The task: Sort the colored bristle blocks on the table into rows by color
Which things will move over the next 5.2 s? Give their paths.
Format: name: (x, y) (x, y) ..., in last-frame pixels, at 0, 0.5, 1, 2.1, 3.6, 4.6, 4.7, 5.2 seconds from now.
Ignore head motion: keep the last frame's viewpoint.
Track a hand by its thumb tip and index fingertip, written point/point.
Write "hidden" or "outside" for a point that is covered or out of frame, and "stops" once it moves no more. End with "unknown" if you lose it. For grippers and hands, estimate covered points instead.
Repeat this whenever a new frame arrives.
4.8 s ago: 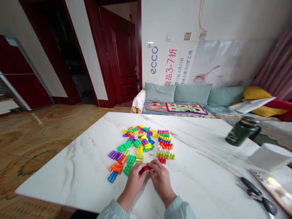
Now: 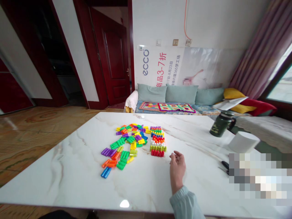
red plastic block: (155, 153) (155, 153) (155, 153) (155, 153) (155, 153) (155, 153) (152, 156) (140, 170)
red plastic block: (161, 154) (161, 154) (161, 154) (161, 154) (161, 154) (161, 154) (156, 160) (129, 167)
pile of multicolored blocks: (126, 144) (126, 144) (126, 144) (126, 144) (132, 142) (132, 143) (133, 143) (127, 138)
right hand: (173, 153)/(174, 153) (171, 154)/(173, 152) (170, 154)/(172, 153) (168, 154)/(168, 154) (166, 132)/(168, 129) (155, 136)/(155, 133) (153, 143)/(155, 138) (137, 128)/(137, 125)

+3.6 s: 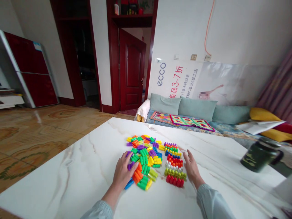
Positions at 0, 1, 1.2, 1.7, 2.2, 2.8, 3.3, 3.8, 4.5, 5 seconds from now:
red plastic block: (171, 179) (171, 179) (168, 183) (154, 202) (154, 202) (153, 204) (137, 176) stops
red plastic block: (180, 182) (180, 182) (173, 189) (139, 188) stops
pile of multicolored blocks: (144, 158) (146, 160) (146, 160) (141, 153) (138, 153) (138, 159) (137, 156) (132, 150) (131, 152) (133, 154)
left hand: (135, 162)/(133, 152) (137, 164)/(134, 153) (138, 164)/(134, 154) (133, 160)/(131, 154) (134, 161)/(132, 154) (130, 159)/(129, 153) (125, 162)/(126, 156) (126, 165)/(130, 164) (124, 162)/(128, 161) (128, 163)/(130, 158)
right hand: (185, 153)/(187, 149) (173, 157)/(172, 152) (170, 165)/(172, 157) (153, 143)/(152, 139) unknown

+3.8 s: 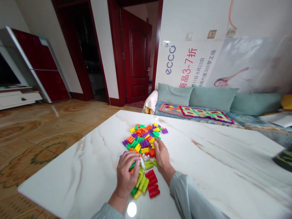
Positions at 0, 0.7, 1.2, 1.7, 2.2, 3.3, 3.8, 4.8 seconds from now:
pile of multicolored blocks: (143, 146) (142, 146) (144, 149) (139, 149) (137, 142) (136, 133) (139, 151) (135, 151)
left hand: (138, 161)/(141, 161) (135, 158)/(138, 156) (139, 159)/(141, 153) (168, 166)/(167, 157) (164, 156)/(164, 147) (160, 129)/(160, 125) (152, 131)/(153, 133) (127, 127)/(127, 125)
right hand: (156, 141)/(156, 138) (150, 128)/(149, 129) (183, 148)/(178, 145) (184, 147)/(177, 145) (183, 147)/(176, 145) (181, 148)/(175, 146) (180, 148)/(175, 146) (168, 150)/(169, 143)

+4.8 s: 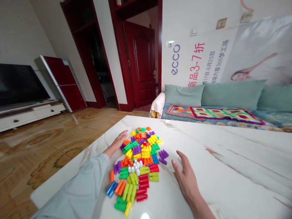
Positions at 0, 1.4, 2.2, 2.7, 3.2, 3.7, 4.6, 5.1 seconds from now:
red plastic block: (144, 181) (144, 181) (144, 181) (144, 181) (144, 181) (144, 181) outside hidden
red plastic block: (142, 195) (142, 195) (142, 195) (142, 195) (142, 195) (142, 195) outside hidden
pile of multicolored blocks: (139, 159) (171, 175) (170, 171) (170, 171) (172, 180) (173, 183) (168, 192) (170, 180)
small bunch of green and orange blocks: hidden (142, 130) (153, 129) (157, 134) (172, 144) hidden hidden hidden
left hand: (130, 133)/(130, 131) (167, 145)/(166, 142) (158, 132)/(156, 129) (157, 136)/(159, 132) (176, 149)/(179, 142) (156, 217)/(157, 174) outside/(165, 203) outside/(173, 214)
right hand: (174, 160)/(176, 152) (179, 157)/(180, 146) (178, 158)/(179, 146) (178, 157)/(179, 146) (178, 157)/(179, 146) (191, 150)/(193, 143) outside outside/(168, 218)

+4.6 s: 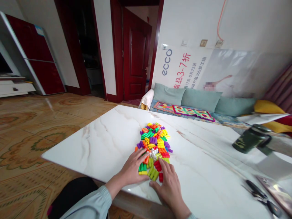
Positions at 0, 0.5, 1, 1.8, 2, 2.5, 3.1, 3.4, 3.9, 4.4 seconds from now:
pile of multicolored blocks: (153, 146) (155, 141) (155, 141) (155, 141) (155, 141) (155, 141) (155, 140) (155, 139) (155, 138) (154, 137)
handful of lime and mixed blocks: (151, 172) (152, 168) (152, 168) (151, 168) (151, 168) (154, 139) (158, 135) (158, 135) (158, 135) hidden
left hand: (147, 179)/(150, 153) (148, 175)/(154, 158) (148, 175)/(154, 160) (149, 169)/(153, 163) (150, 170)/(153, 163) (153, 141)/(156, 135) (144, 159)/(141, 137) (151, 159)/(150, 140) (152, 155)/(153, 144) (151, 152)/(153, 146)
right hand: (154, 179)/(158, 158) (156, 176)/(151, 159) (156, 175)/(151, 159) (153, 173)/(150, 161) (152, 173)/(149, 162) (156, 143)/(155, 135) (162, 149)/(167, 140) (162, 150)/(164, 141) (163, 149)/(162, 142) (162, 142)/(161, 139)

